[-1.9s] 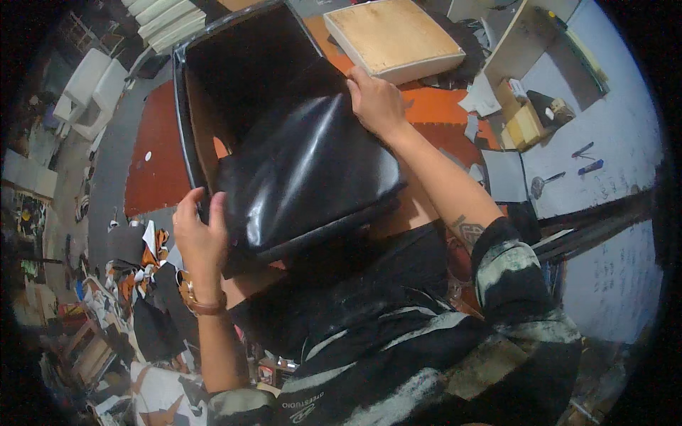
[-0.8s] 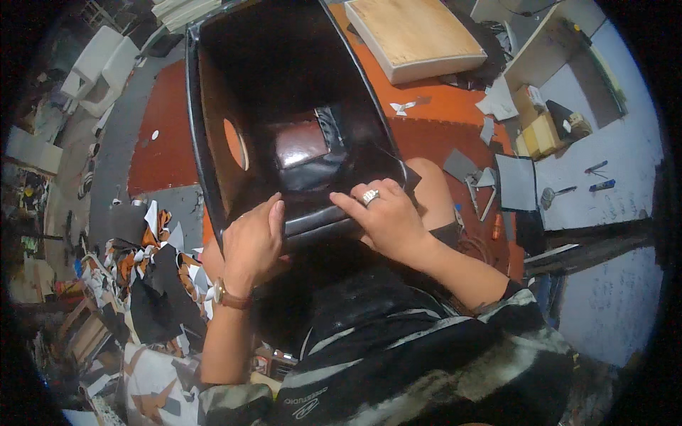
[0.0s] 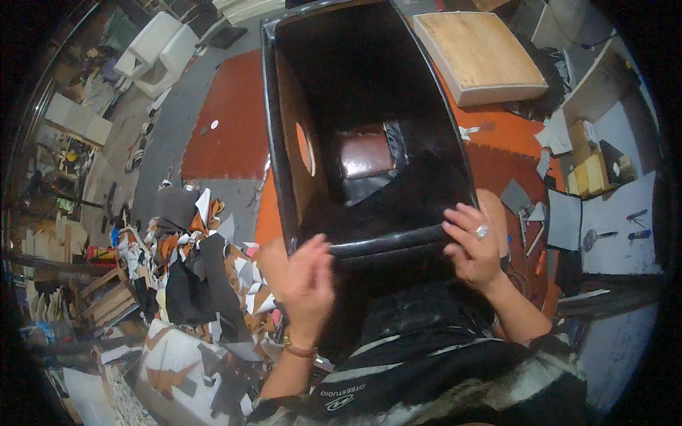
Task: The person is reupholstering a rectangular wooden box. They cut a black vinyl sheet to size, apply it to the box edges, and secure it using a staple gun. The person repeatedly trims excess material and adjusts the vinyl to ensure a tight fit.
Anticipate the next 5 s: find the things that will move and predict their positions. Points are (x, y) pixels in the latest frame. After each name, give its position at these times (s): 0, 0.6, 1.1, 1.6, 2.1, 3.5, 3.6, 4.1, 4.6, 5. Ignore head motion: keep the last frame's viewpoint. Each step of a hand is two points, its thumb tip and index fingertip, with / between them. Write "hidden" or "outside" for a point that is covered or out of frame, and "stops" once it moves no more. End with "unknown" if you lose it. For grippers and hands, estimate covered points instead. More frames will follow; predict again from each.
black vinyl-covered wooden box: (362, 133) (378, 122) (362, 114) (356, 122) (365, 120) (381, 127) (380, 137) (363, 72) stops
black vinyl sheet with grey backing: (389, 213) (404, 204) (387, 206) (365, 231) (382, 220) (423, 306) (420, 305) (416, 294) (405, 277) (395, 212)
metal scissors: hidden hidden hidden (500, 256) (504, 258) (563, 225) (565, 225) (551, 226) (545, 212) (487, 210)
left hand: (332, 259)/(320, 242) (288, 248)/(269, 224) (375, 181)/(367, 174) (360, 229)/(357, 206) (374, 183)/(355, 181) (391, 280)/(377, 245) (390, 292)/(376, 264) (379, 293)/(374, 269) (327, 272)/(330, 256) (348, 150)/(343, 142)
right hand: (442, 241)/(451, 218) (480, 199)/(480, 203) (502, 215)/(500, 215) (493, 275)/(499, 271) (496, 275)/(504, 274) (548, 230)/(549, 215) (550, 230)/(551, 216) (527, 233)/(530, 214) (547, 250)/(539, 193) (467, 230)/(489, 208)

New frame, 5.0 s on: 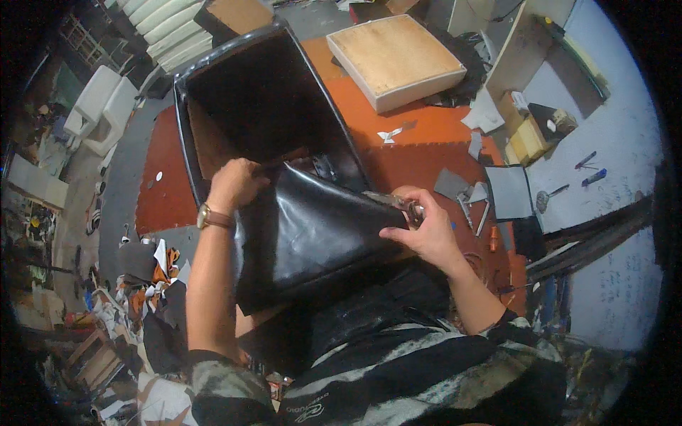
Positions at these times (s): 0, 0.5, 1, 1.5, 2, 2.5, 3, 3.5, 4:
black vinyl sheet with grey backing: (314, 229) (321, 237) (316, 219) (339, 225) (334, 213) (333, 207) (321, 211) stops
metal scissors: (403, 206) (401, 198) (401, 160) (456, 162) (435, 192) (427, 190) (414, 195) (389, 206) (387, 207)
left hand: (265, 182)/(260, 175) (267, 194)/(268, 188) (292, 162)/(285, 153) (320, 165)/(313, 163) (316, 142)/(314, 138) (317, 141)/(311, 136) (315, 136)/(306, 132) (319, 133)/(308, 121) (320, 132)/(305, 117)
right hand: (387, 229)/(404, 203) (387, 219)/(393, 198) (380, 188)/(386, 170) (475, 196)/(460, 162) (469, 220)/(448, 182) (452, 217)/(438, 184) (441, 220)/(425, 190) (421, 237)/(409, 203) (420, 234)/(404, 198)

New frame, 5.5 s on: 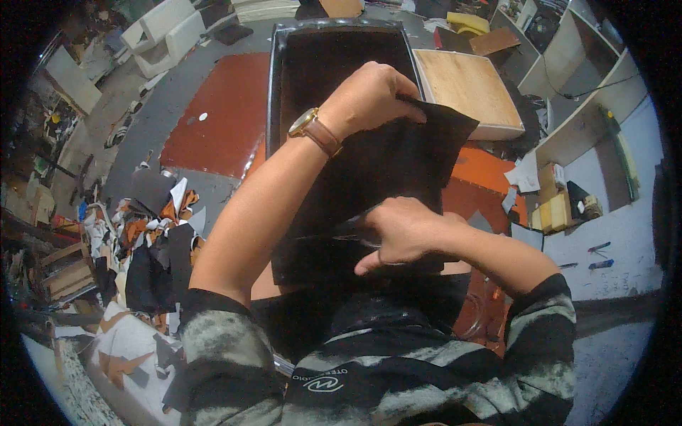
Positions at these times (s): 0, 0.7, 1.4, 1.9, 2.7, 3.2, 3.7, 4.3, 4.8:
black vinyl-covered wooden box: (330, 91) (330, 91) (350, 148) (351, 146) (349, 150) (351, 149) (369, 151) stops
black vinyl sheet with grey backing: (357, 202) (369, 259) (364, 246) (358, 253) (359, 260) (384, 256) (397, 252) (405, 277) (391, 286)
black vinyl offcut: hidden (138, 228) (161, 276) (161, 276) (161, 276) (161, 276) hidden hidden hidden
metal scissors: (352, 236) (505, 220) hidden hidden hidden hidden hidden hidden hidden
left hand: (418, 119)/(416, 102) (133, 243)/(129, 226) (345, 311)/(334, 266) (351, 286)/(338, 255) (343, 266)/(327, 266) (346, 263)/(321, 262) (422, 234)/(407, 221) (410, 293)/(416, 285) (411, 274)/(428, 261)
right hand: (363, 274)/(373, 233) (492, 231)/(509, 217) (366, 300)/(357, 268) (363, 277)/(360, 251) (372, 262)/(382, 260) (433, 223)/(437, 214) (434, 256)/(436, 254) (418, 275)/(426, 259) (435, 260)/(422, 271)

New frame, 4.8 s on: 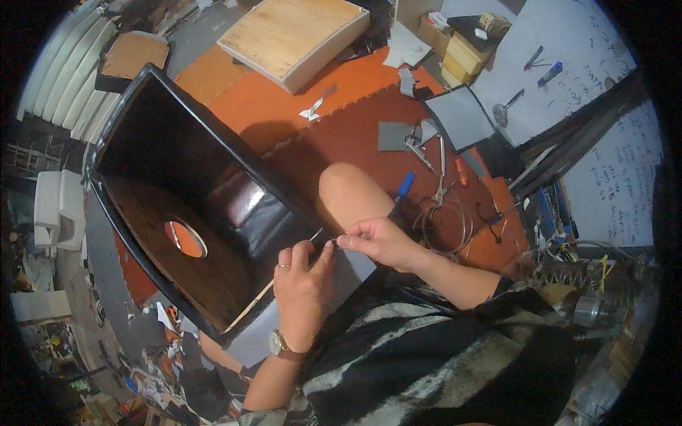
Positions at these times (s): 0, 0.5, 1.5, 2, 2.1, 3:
black vinyl sheet with grey backing: (309, 298) (289, 311) (291, 312) (285, 314) stops
left hand: (325, 268)/(330, 245) (347, 284)/(327, 248) (344, 291)/(330, 248) (352, 298)/(328, 253) (349, 298)/(326, 253) (331, 301)/(319, 253)
right hand: (340, 235)/(344, 247) (337, 238)/(340, 237) (335, 245)/(341, 240) (339, 257)/(333, 247) (339, 262)/(330, 249) (348, 255)/(334, 247)

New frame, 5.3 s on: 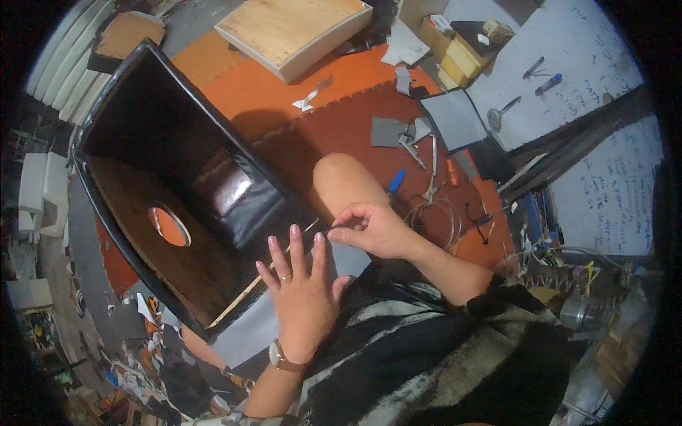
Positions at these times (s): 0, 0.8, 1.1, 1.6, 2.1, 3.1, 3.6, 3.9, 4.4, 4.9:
black vinyl sheet with grey backing: (272, 309) (285, 293) (285, 296) (283, 298) (282, 301) (284, 307) (280, 310) stops
yellow pneumatic staple gun: hidden hidden hidden hidden (475, 160) (381, 252) (381, 257) (376, 261) (375, 267) (373, 271)
left hand: (343, 280)/(318, 237) (366, 269)/(333, 224) (365, 267)/(329, 224) (362, 264)/(331, 222) (361, 262)/(337, 216) (357, 270)/(340, 241) (353, 270)/(339, 249) (351, 275)/(339, 251) (348, 275)/(337, 247) (343, 276)/(338, 242)
right hand: (332, 237)/(332, 229) (399, 211)/(399, 209) (382, 246)/(382, 243) (385, 239)/(385, 235) (461, 189)/(458, 175) (371, 285)/(370, 262) (367, 286)/(371, 272) (366, 293)/(366, 277) (367, 298)/(365, 274) (365, 299)/(366, 287)

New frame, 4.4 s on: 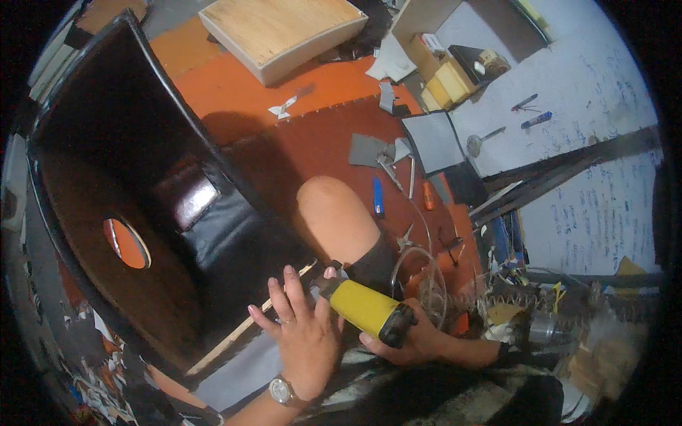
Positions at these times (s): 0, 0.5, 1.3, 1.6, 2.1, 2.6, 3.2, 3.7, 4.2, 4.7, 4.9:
black vinyl sheet with grey backing: (258, 357) (259, 356) (261, 357) (249, 353) (253, 355) (247, 364) (235, 377) (230, 384) (230, 384) (234, 384) (239, 384)
yellow pneumatic staple gun: (368, 309) (368, 315) (361, 314) (431, 238) (295, 391) (218, 380) (197, 364) (195, 369) (193, 375) (195, 378) (200, 377)
left hand: (334, 313)/(323, 285) (328, 315)/(325, 280) (328, 316)/(321, 281) (321, 338)/(300, 301) (196, 369)/(194, 363) (198, 360)/(186, 354) (209, 370)/(193, 359) (203, 376)/(192, 361) stops
right hand: (361, 342)/(357, 316) (362, 345)/(361, 332) (363, 348)/(356, 320) (411, 283)/(406, 229) (340, 392)/(253, 372) (209, 361)/(197, 375) (186, 355)/(183, 354) (185, 361)/(185, 363) (180, 370)/(180, 363) (175, 368)/(176, 360) (180, 364)/(178, 355)

